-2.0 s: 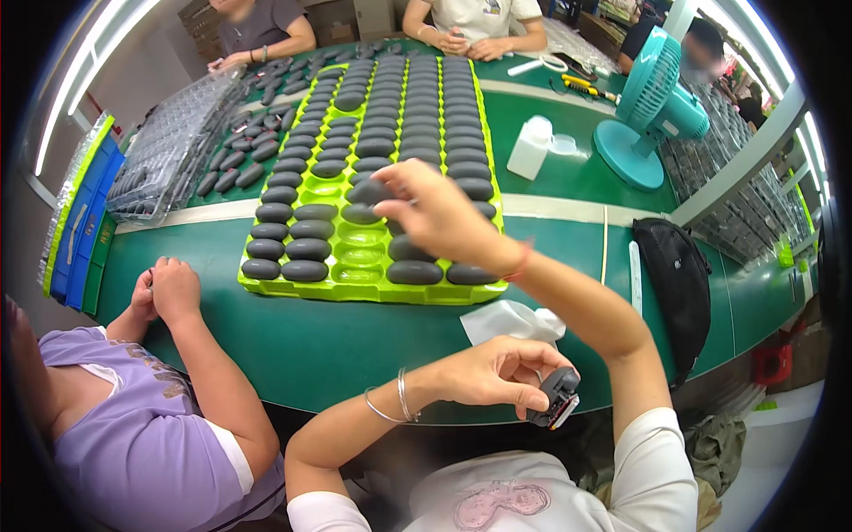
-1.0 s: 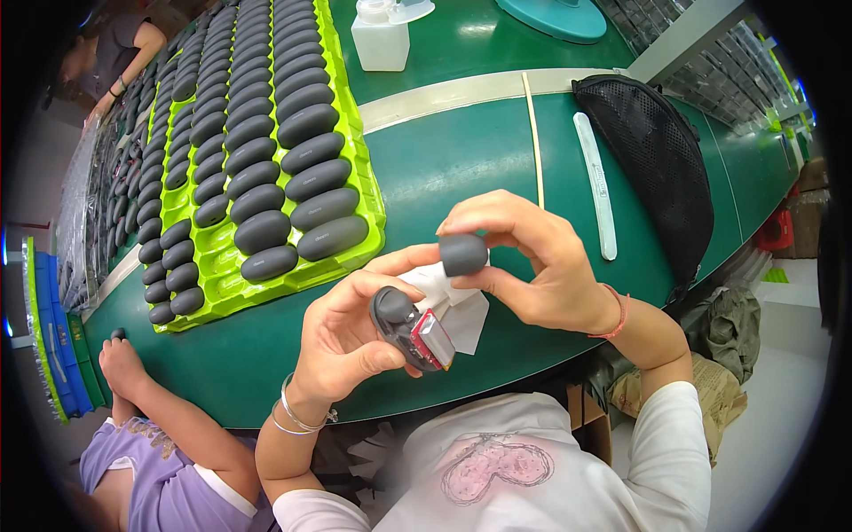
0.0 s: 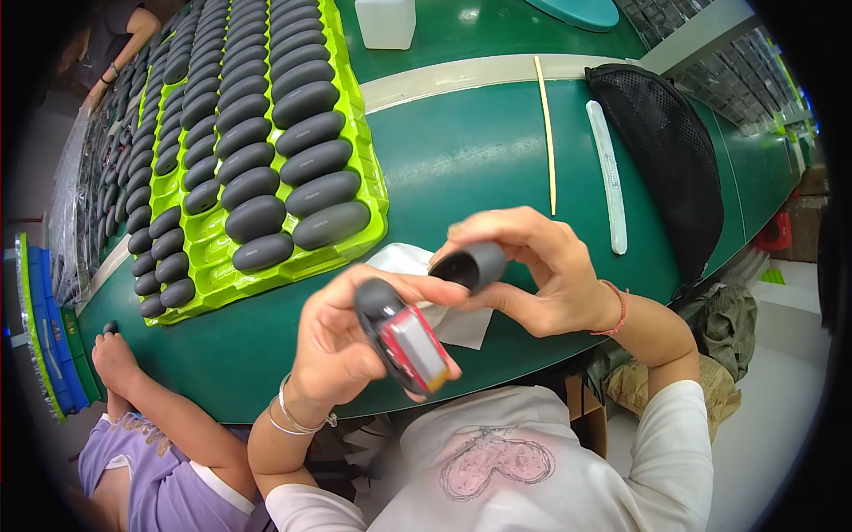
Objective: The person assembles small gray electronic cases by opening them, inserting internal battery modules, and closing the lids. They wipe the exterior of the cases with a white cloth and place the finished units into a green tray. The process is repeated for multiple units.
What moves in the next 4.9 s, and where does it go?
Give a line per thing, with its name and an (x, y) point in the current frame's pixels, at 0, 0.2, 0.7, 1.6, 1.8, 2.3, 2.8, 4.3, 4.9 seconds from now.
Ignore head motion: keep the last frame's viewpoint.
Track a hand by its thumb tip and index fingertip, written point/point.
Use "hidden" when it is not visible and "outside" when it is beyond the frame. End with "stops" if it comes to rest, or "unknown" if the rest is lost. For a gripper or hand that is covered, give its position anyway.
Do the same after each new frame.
gray case insert with lid and battery: (401, 336) (379, 306) (384, 279) (386, 303) (435, 338) (354, 276) (392, 276) (434, 275) (423, 273)
gray hollow outer case shell: (469, 269) (468, 262) (475, 246) (468, 257) (471, 253) (472, 249) (469, 252) (463, 257) (454, 268)
left hand: (369, 370)/(415, 292) (345, 326)/(387, 258) (345, 281)/(373, 228) (366, 325)/(389, 262) (428, 380)/(430, 301) (336, 291)/(345, 234) (377, 299)/(370, 238) (441, 303)/(420, 240) (433, 303)/(413, 245)
right hand: (468, 299)/(455, 238) (474, 320)/(450, 204) (509, 228)/(435, 215) (491, 239)/(441, 223) (484, 253)/(456, 206) (491, 250)/(461, 216) (482, 269)/(452, 192) (469, 292)/(443, 215) (462, 290)/(437, 218)

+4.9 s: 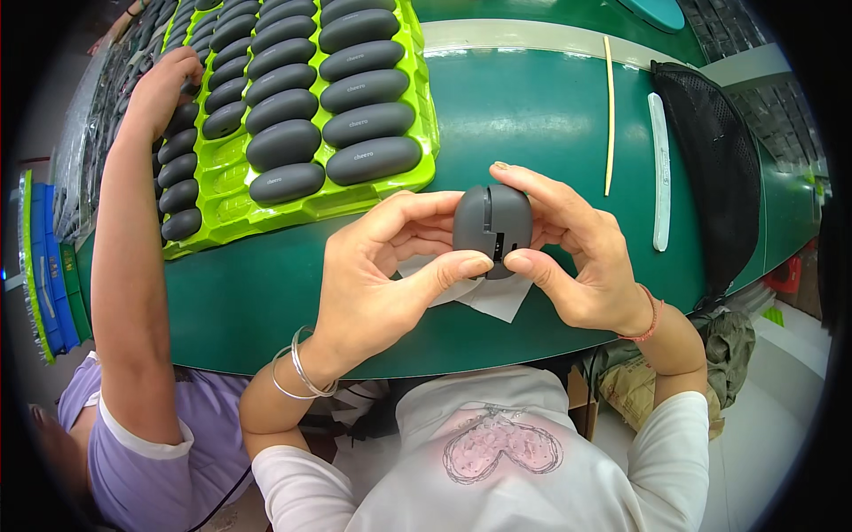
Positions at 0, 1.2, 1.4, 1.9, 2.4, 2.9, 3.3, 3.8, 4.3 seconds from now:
gray case insert with lid and battery: (473, 230) (468, 231) (469, 233) (466, 235) (449, 223) (453, 219) (458, 225) (459, 229) (460, 239)
gray hollow outer case shell: (510, 230) (507, 233) (508, 234) (507, 237) (529, 241) (547, 233) (554, 236) (557, 236) (570, 246)
left hand: (480, 265)/(465, 198) (476, 265)/(458, 203) (476, 265)/(458, 205) (472, 268)/(457, 207) (441, 253)/(437, 179) (437, 225)/(450, 175) (437, 211)/(444, 160) (442, 215)/(446, 170) (451, 254)/(434, 162)
right hand: (512, 256)/(502, 172) (508, 262)/(499, 176) (507, 264)/(497, 178) (505, 264)/(499, 179) (547, 273)/(515, 161) (584, 255)/(531, 138) (607, 260)/(537, 133) (612, 258)/(538, 135) (639, 265)/(557, 124)

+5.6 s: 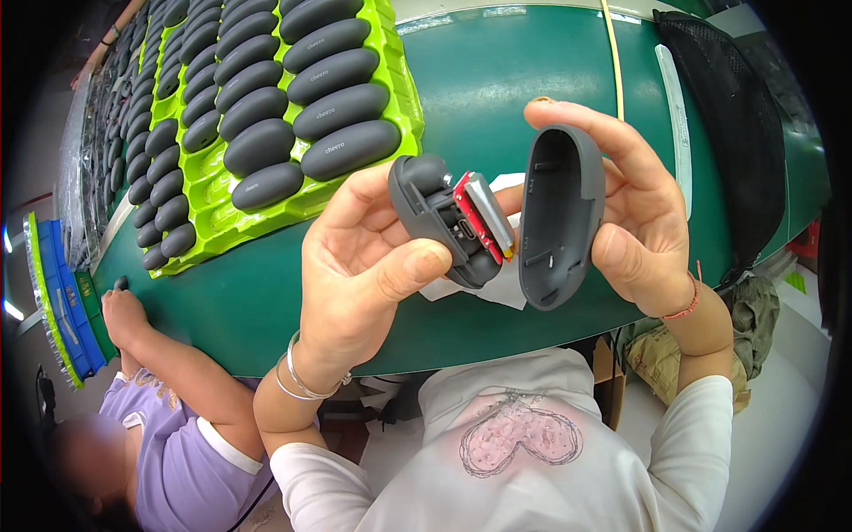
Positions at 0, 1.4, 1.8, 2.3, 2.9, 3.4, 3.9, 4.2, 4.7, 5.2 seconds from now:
gray case insert with lid and battery: (447, 221) (463, 217) (461, 218) (460, 214) (461, 222) (469, 222) (489, 197) (498, 218) (490, 223) (495, 242)
gray hollow outer case shell: (560, 217) (515, 215) (513, 217) (511, 214) (503, 224) (514, 227) (509, 233) (511, 257) (502, 265) (503, 278)
left hand: (437, 257)/(426, 165) (472, 263)/(443, 186) (473, 263)/(442, 190) (473, 263)/(441, 189) (471, 262)/(446, 197) (475, 255)/(454, 181) (495, 257)/(460, 173) (502, 274)/(473, 194) (492, 275)/(466, 196) (489, 293)/(470, 212)
right hand: (627, 246)/(528, 95) (512, 263)/(496, 152) (513, 259)/(495, 157) (514, 256)/(491, 157) (506, 262)/(477, 167) (520, 248)/(478, 149) (516, 263)/(500, 132) (513, 281)/(499, 186) (516, 295)/(490, 182) (511, 317)/(490, 205)

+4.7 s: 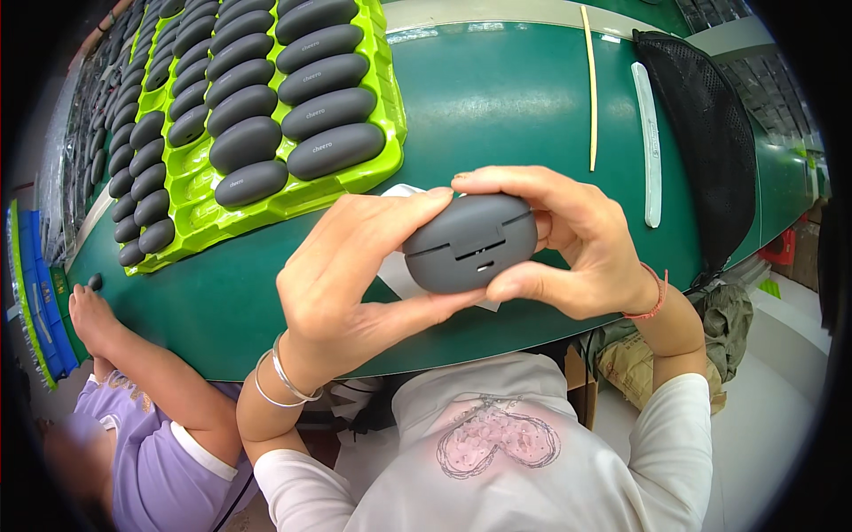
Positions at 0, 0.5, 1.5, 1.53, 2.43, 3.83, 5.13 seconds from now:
gray case insert with lid and battery: (466, 223) (470, 242) (476, 246) (476, 248) (464, 232) (458, 242) (466, 245)
gray hollow outer case shell: (477, 263) (478, 277) (480, 277) (479, 281) (481, 268) (465, 267) (472, 269)
left hand: (467, 276)/(445, 196) (463, 293)/(447, 213) (468, 281)/(455, 208) (466, 284)/(458, 211) (474, 285)/(443, 208) (465, 262)/(469, 204) (470, 272)/(478, 210)
right hand: (491, 293)/(467, 184) (485, 316)/(467, 206) (481, 314)/(469, 208) (481, 319)/(470, 214) (498, 303)/(475, 183) (468, 290)/(447, 215) (471, 289)/(472, 211)

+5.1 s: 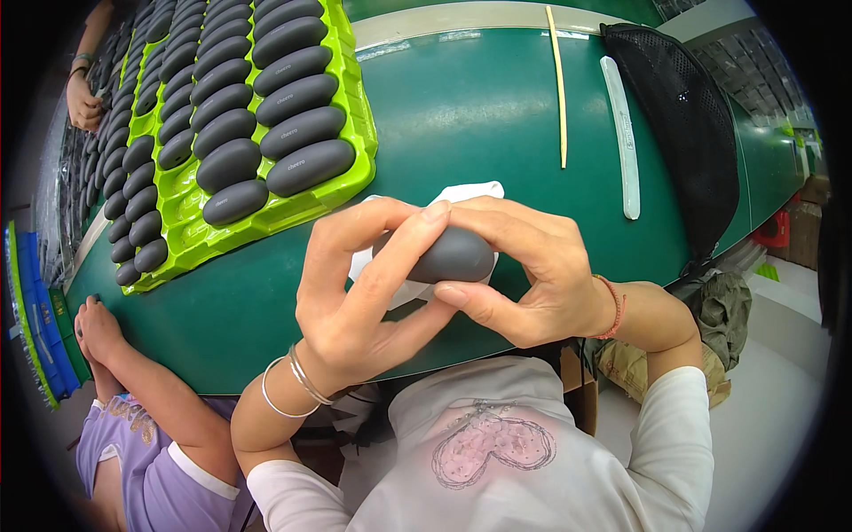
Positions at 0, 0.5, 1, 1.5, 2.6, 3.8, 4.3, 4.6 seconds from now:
gray case insert with lid and battery: (437, 249) (427, 277) (444, 266) (443, 226) (419, 230) (440, 246) (439, 216) (441, 216)
gray hollow outer case shell: (445, 271) (445, 278) (445, 285) (449, 252) (433, 269) (444, 268) (448, 241) (451, 244)
left hand: (446, 275)/(442, 213) (448, 283)/(436, 249) (414, 248)/(453, 214) (428, 263)/(408, 204) (292, 245)/(370, 198) (398, 255)/(424, 213) (414, 229)/(435, 204) (419, 236)/(439, 207)
right hand: (446, 291)/(438, 214) (444, 295)/(440, 244) (441, 293)/(444, 244) (458, 263)/(450, 206) (466, 273)/(440, 209) (483, 245)/(441, 198) (480, 220)/(427, 200) (478, 226)/(435, 206)

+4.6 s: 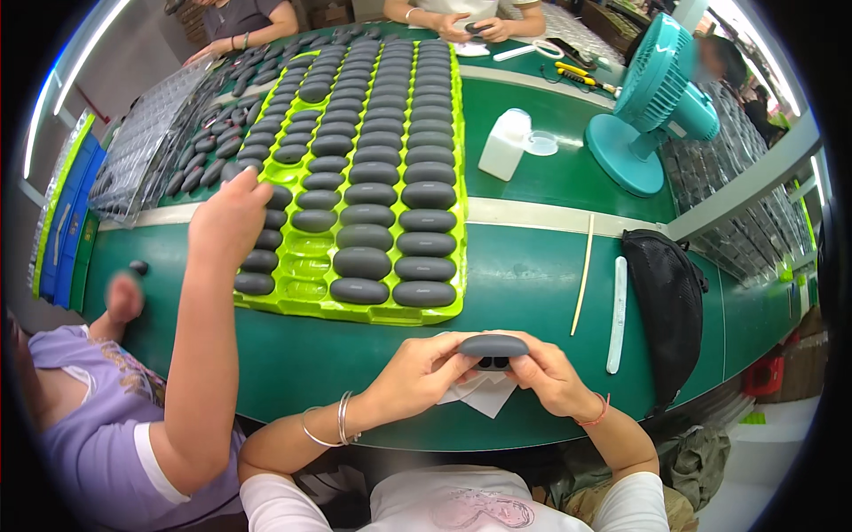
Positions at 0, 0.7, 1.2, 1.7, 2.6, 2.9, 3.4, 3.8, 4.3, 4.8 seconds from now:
gray case insert with lid and battery: (491, 347) (497, 355) (506, 338) (511, 349) (501, 371) (506, 358) (503, 358) (497, 356) (489, 356) (496, 367)
gray hollow outer case shell: (493, 366) (500, 363) (506, 361) (509, 364) (501, 384) (510, 376) (504, 373) (507, 373) (498, 378) (501, 354)
left hand: (476, 355)/(490, 342) (461, 355)/(486, 329) (466, 342)/(486, 346) (454, 358)/(474, 339) (465, 348)/(486, 334) (482, 369)/(483, 337) (479, 366)/(480, 329) (483, 363)/(483, 338) (467, 335)/(478, 338) (484, 373)/(485, 328)
right hand: (513, 358)/(488, 340) (505, 359)/(491, 334) (499, 378)/(497, 330) (498, 378)/(498, 342) (489, 398)/(492, 361) (495, 391)/(496, 353) (495, 388)/(489, 359) (498, 383)/(483, 363) (503, 378)/(489, 373) (502, 365)/(500, 339)

